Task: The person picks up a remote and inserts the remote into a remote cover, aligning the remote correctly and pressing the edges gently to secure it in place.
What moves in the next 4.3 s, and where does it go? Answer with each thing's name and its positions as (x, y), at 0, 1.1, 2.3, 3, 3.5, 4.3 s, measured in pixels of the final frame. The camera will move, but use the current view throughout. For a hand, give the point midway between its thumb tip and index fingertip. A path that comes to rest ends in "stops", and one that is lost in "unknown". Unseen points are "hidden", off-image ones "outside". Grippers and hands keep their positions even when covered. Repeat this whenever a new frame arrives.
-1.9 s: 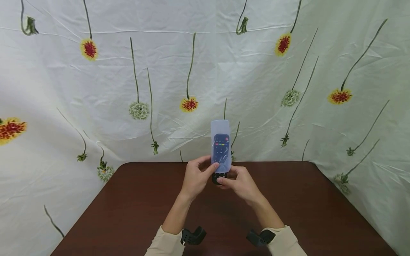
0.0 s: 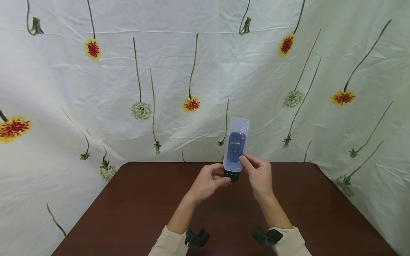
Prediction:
black remote control: (234, 156) (235, 155) (217, 163) (217, 163) (218, 161) (223, 164)
translucent silicone remote cover: (236, 144) (237, 145) (217, 153) (218, 152) (218, 153) (224, 156)
left hand: (223, 174) (217, 172) (209, 157) (209, 156) (209, 156) (215, 160)
right hand: (233, 155) (230, 156) (210, 177) (210, 177) (210, 176) (217, 164)

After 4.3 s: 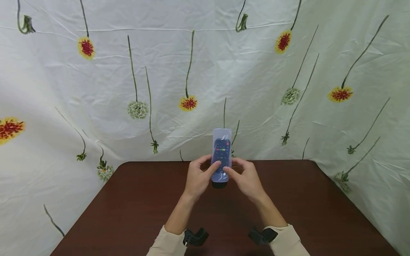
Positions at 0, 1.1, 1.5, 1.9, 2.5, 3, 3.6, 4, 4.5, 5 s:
black remote control: (221, 163) (232, 153) (230, 152) (231, 151) (223, 156) (213, 163) (208, 161) (209, 160) (212, 158) (216, 160)
translucent silicone remote cover: (222, 155) (233, 146) (231, 146) (232, 146) (223, 153) (214, 158) (208, 156) (210, 155) (213, 156) (216, 158)
left hand: (212, 159) (221, 171) (220, 170) (219, 170) (204, 155) (201, 154) (196, 151) (198, 151) (202, 154) (206, 155)
right hand: (215, 163) (227, 155) (224, 157) (224, 157) (217, 161) (208, 167) (204, 178) (203, 178) (205, 176) (213, 162)

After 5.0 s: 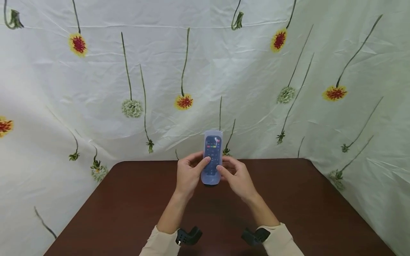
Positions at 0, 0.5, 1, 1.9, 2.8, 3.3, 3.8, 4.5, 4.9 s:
black remote control: (212, 159) (222, 155) (228, 150) (225, 150) (209, 159) (208, 157) (209, 155) stops
translucent silicone remote cover: (212, 157) (222, 152) (228, 147) (225, 148) (209, 159) (208, 156) (209, 155) stops
left hand: (202, 155) (211, 165) (217, 174) (215, 173) (197, 154) (195, 152) (199, 154) (197, 154) (193, 152)
right hand: (209, 162) (216, 157) (222, 153) (219, 156) (206, 170) (203, 178) (203, 176) (204, 169) (206, 167)

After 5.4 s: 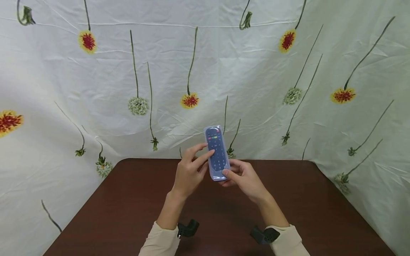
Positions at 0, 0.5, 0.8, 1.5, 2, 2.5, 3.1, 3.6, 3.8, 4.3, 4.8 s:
black remote control: (217, 154) (216, 156) (217, 158) (223, 162) (224, 161) (226, 163) (225, 164) stops
translucent silicone remote cover: (217, 153) (216, 156) (217, 158) (220, 158) (222, 168) (225, 175) (225, 175) (225, 175) (223, 175) stops
left hand: (203, 157) (204, 159) (204, 160) (208, 165) (212, 168) (216, 171) (208, 157) (209, 158) (209, 160) (206, 159) (206, 153)
right hand: (212, 166) (211, 168) (213, 169) (222, 159) (221, 161) (219, 161) (218, 161) (218, 161) stops

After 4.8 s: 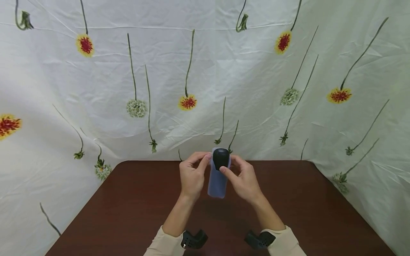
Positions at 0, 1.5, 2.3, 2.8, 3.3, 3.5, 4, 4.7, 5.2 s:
left hand: (203, 154) (209, 157) (211, 159) (213, 160) (210, 159) (210, 159) (210, 160) (203, 158) (201, 160)
right hand: (212, 162) (220, 161) (219, 165) (224, 162) (223, 160) (224, 158) (216, 161) (212, 164) (210, 166)

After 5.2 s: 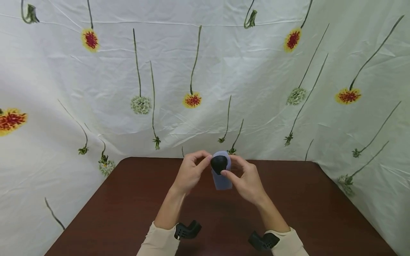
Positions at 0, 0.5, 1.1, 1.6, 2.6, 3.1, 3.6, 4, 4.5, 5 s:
black remote control: (220, 166) (220, 166) (227, 162) (225, 165) (227, 170) (225, 166) (221, 162) (223, 165) (228, 169) (228, 169)
translucent silicone remote cover: (222, 175) (222, 175) (227, 155) (226, 158) (227, 163) (226, 159) (222, 155) (224, 158) (229, 161) (229, 162)
left hand: (206, 159) (204, 153) (212, 161) (217, 166) (219, 170) (218, 167) (215, 164) (217, 167) (219, 169) (213, 164)
right hand: (214, 165) (213, 165) (220, 162) (222, 163) (227, 166) (227, 161) (222, 161) (223, 164) stops

